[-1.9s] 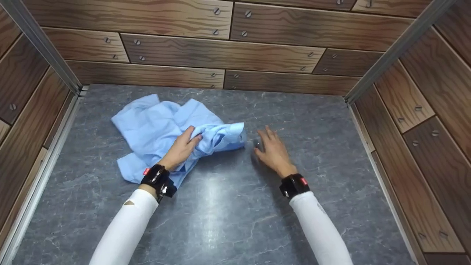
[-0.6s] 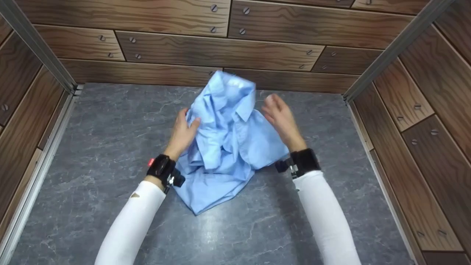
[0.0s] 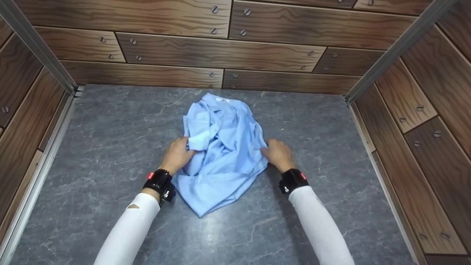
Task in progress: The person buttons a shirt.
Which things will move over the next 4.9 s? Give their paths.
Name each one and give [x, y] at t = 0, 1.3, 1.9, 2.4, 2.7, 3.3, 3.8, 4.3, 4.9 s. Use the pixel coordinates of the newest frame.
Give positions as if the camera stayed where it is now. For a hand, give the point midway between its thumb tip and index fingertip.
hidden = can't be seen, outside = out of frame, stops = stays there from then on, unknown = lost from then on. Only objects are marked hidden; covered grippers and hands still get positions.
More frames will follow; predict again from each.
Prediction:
light blue short-sleeved shirt: [223, 153] [229, 148] [226, 143] [224, 141] [224, 138] [225, 129] [225, 127] [225, 129] [224, 138]
left hand: [202, 147] [170, 125] [152, 118] [205, 158] [204, 154] [203, 148] [215, 152] [208, 137] [209, 137]
right hand: [270, 150] [288, 149] [296, 124] [242, 174] [242, 175] [280, 132] [273, 134] [279, 130] [282, 129]

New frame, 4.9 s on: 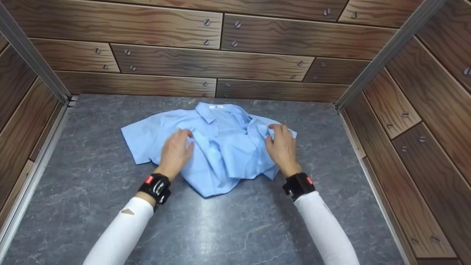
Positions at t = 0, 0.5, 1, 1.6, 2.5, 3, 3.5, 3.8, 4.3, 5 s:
light blue short-sleeved shirt: [217, 146] [217, 142] [218, 140] [220, 145] [217, 169] [219, 169] [219, 172] [220, 173] [221, 171] [223, 167]
left hand: [202, 145] [221, 180] [207, 148] [207, 149] [211, 179] [209, 160] [215, 173] [207, 159] [192, 152] [193, 149]
right hand: [274, 136] [257, 162] [271, 139] [259, 159] [281, 151] [274, 148] [229, 152] [263, 147] [274, 147] [267, 143]

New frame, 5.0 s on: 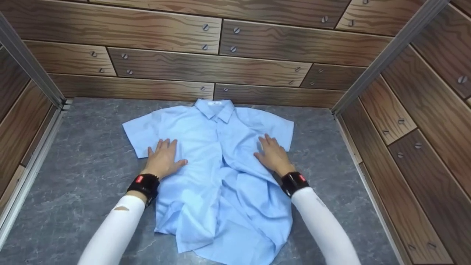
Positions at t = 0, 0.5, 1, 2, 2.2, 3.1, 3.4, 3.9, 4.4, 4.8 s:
left hand: [191, 155] [193, 175] [198, 167] [224, 179] [224, 178] [222, 176] [222, 176] [226, 178] [221, 175] [203, 167]
right hand: [264, 149] [259, 165] [261, 156] [249, 179] [241, 185] [245, 189] [244, 190] [239, 186] [253, 161] [257, 161]

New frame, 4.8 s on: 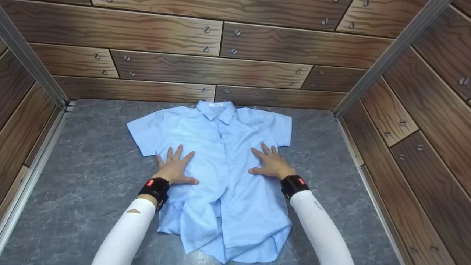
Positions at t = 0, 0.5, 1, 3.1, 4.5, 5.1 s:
light blue short-sleeved shirt: [223, 174] [224, 173] [223, 173] [222, 158] [224, 174] [226, 175]
left hand: [204, 168] [195, 158] [182, 177] [178, 173] [221, 184] [224, 173]
right hand: [258, 162] [272, 156] [282, 179] [274, 164] [245, 175] [244, 162]

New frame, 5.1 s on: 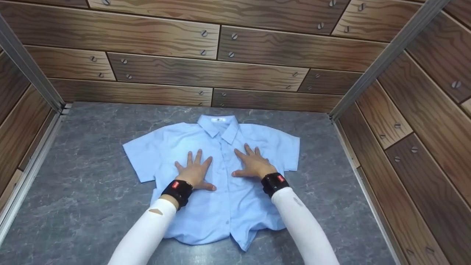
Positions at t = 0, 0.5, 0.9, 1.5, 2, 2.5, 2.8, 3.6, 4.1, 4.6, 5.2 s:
light blue short-sleeved shirt: [223, 178] [224, 188] stops
left hand: [221, 175] [221, 186] unknown
right hand: [241, 164] [242, 173] [238, 148] [243, 138] [242, 145] [246, 167] [243, 164] [235, 165] [236, 165] [232, 166] [239, 163]

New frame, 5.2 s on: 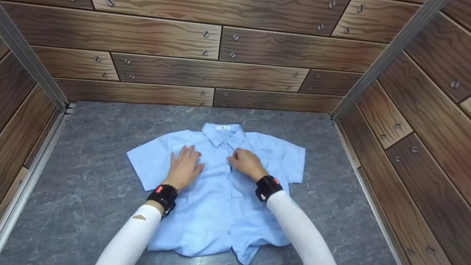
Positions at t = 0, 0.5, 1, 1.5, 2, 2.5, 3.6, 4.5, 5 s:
left hand: [209, 163] [179, 165] [183, 158] [219, 166] unknown
right hand: [240, 162] [269, 161] [265, 155] [239, 160] [239, 168] [237, 165] [231, 153] stops

